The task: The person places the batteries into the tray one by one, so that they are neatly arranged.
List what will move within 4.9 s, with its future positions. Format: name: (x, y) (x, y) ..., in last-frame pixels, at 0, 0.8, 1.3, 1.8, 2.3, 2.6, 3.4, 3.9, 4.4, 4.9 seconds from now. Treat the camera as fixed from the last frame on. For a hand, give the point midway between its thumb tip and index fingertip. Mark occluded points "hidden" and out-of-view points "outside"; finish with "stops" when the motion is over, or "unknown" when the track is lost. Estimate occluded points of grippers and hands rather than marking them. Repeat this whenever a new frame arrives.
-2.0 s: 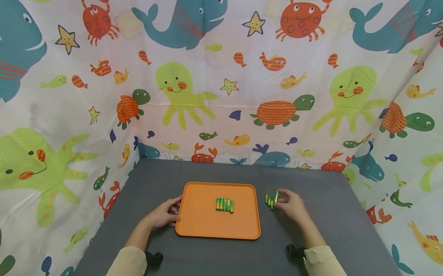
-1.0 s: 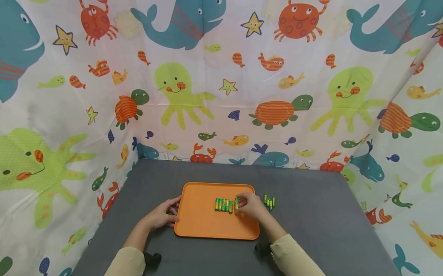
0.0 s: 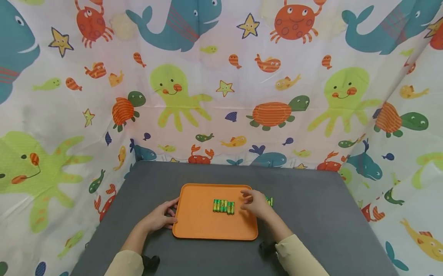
green and yellow battery: (271, 202) (271, 202) (273, 202) (259, 198) (240, 207) (236, 209) stops
right hand: (242, 198) (271, 201) (273, 201) (260, 196) (241, 206) (236, 209) (257, 197) (272, 203) stops

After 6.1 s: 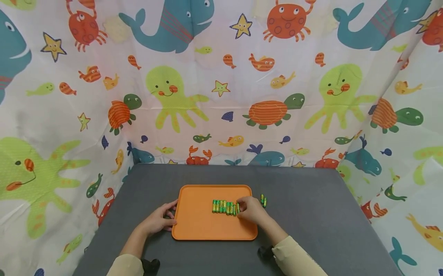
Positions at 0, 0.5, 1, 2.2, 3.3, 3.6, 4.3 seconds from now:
green and yellow battery: (265, 202) (265, 202) hidden (267, 202) (239, 207) stops
right hand: (238, 207) (238, 207) (256, 195) (267, 201) (239, 207) (238, 207) (256, 193)

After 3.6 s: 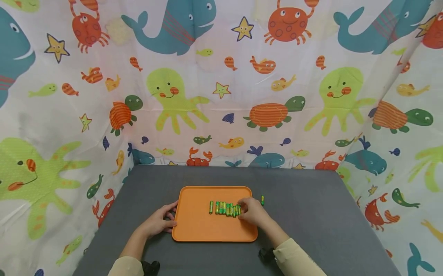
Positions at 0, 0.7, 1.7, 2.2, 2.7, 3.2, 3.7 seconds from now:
green and yellow battery: (262, 200) hidden (263, 200) (264, 200) (248, 205) (244, 209) (243, 210)
right hand: (239, 209) (256, 195) (263, 200) (264, 200) (250, 204) (245, 209) (242, 209)

